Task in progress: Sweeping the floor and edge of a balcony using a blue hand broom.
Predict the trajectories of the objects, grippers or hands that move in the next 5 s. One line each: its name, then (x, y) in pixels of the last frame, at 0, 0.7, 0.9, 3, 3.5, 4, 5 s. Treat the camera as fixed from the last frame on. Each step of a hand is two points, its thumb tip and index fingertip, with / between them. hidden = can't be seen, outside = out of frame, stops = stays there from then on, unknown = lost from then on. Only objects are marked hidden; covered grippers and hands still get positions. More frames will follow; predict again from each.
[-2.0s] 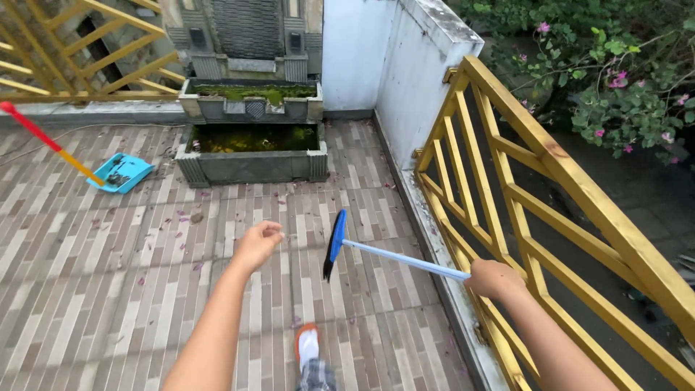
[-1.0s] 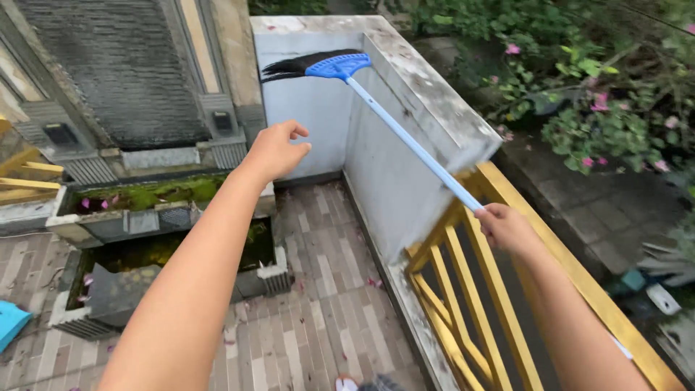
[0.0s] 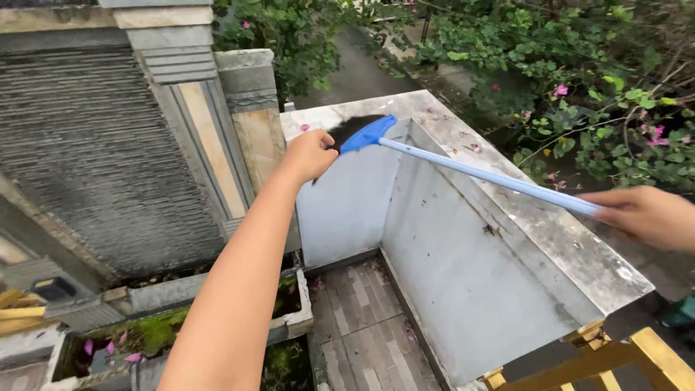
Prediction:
blue broom with black bristles: (467, 169) (464, 134) (461, 128) hidden hidden (551, 273) (475, 289)
left hand: (332, 153)/(329, 143) (330, 142)/(327, 131) (324, 151)/(320, 140) (436, 254)/(436, 244) (409, 271)/(413, 258) (319, 264)/(322, 254) (318, 245)/(315, 236)
right hand: (593, 215)/(581, 202) (516, 163)/(511, 149) (499, 143)/(494, 133) unknown

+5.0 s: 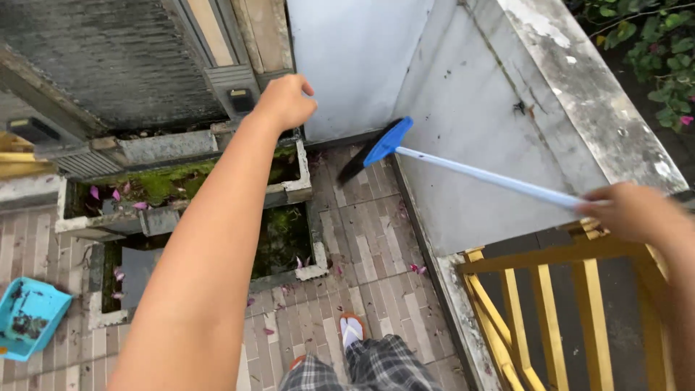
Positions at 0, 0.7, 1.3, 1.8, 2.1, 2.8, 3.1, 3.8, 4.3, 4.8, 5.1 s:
blue broom with black bristles: (478, 174) outside (471, 88) (411, 207) (389, 197) (377, 210) (332, 199) (374, 200) (419, 218) (423, 248) (451, 313)
left hand: (308, 103)/(306, 93) (296, 53)/(294, 39) (301, 107)/(297, 97) (284, 149)/(278, 139) (283, 170)/(279, 162) (301, 172)/(300, 168) (298, 172)/(298, 168) (305, 175)/(304, 170) (337, 188)/(332, 183) (355, 201)/(350, 195) (352, 214)/(347, 208)
right hand: (583, 210)/(588, 205) (576, 64)/(572, 52) (542, 196)/(543, 176) (422, 238)/(425, 247) (403, 236)/(406, 241) (399, 261)/(402, 257) (344, 254)/(354, 242) (401, 246)/(404, 240) (478, 277)/(474, 267) (473, 315)/(471, 304) outside/(536, 390)

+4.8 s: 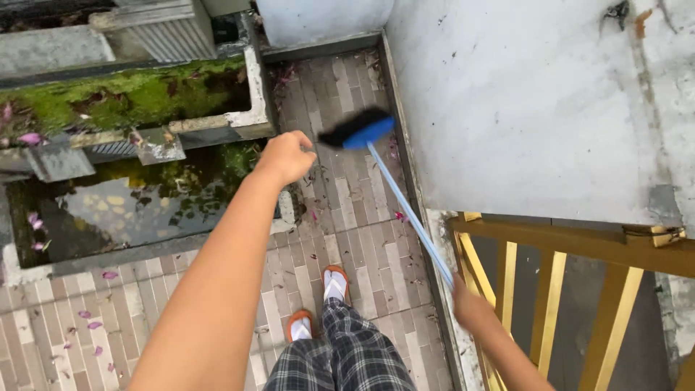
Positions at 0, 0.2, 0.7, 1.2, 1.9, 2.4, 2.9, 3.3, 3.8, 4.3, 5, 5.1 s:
blue broom with black bristles: (406, 206) (431, 276) (359, 207) (437, 346) (469, 387) outside outside outside outside outside outside outside
left hand: (313, 157)/(307, 146) (307, 177)/(302, 166) (273, 251)/(270, 235) (253, 302)/(251, 286) outside outside outside outside outside outside outside outside
right hand: (455, 291)/(455, 276) (513, 377)/(510, 363) (402, 270)/(403, 264) outside outside outside outside outside outside outside outside outside

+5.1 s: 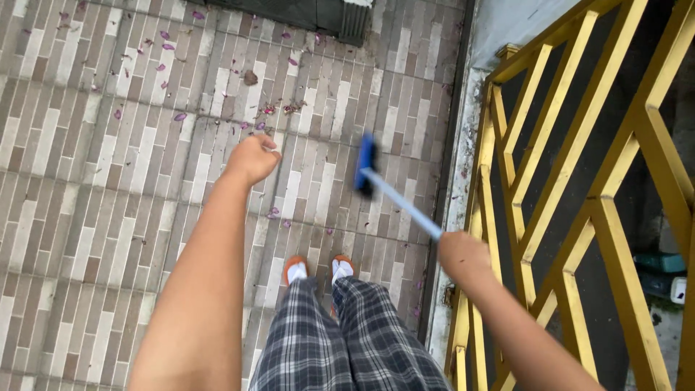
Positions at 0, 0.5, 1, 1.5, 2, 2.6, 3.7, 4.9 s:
blue broom with black bristles: (402, 202) (441, 236) (268, 245) (350, 335) (303, 317) outside (362, 275) (193, 297)
left hand: (279, 158)/(274, 149) (252, 159)/(250, 150) (184, 168)/(185, 159) (201, 189)/(206, 178) (200, 207)/(207, 194) (278, 254)/(285, 241) (292, 281)/(301, 265) (180, 260)/(192, 243)
right hand: (450, 244)/(455, 245) (524, 311)/(533, 306) (288, 306)/(293, 309) outside (294, 372)/(297, 378) outside (357, 360)/(359, 357) outside

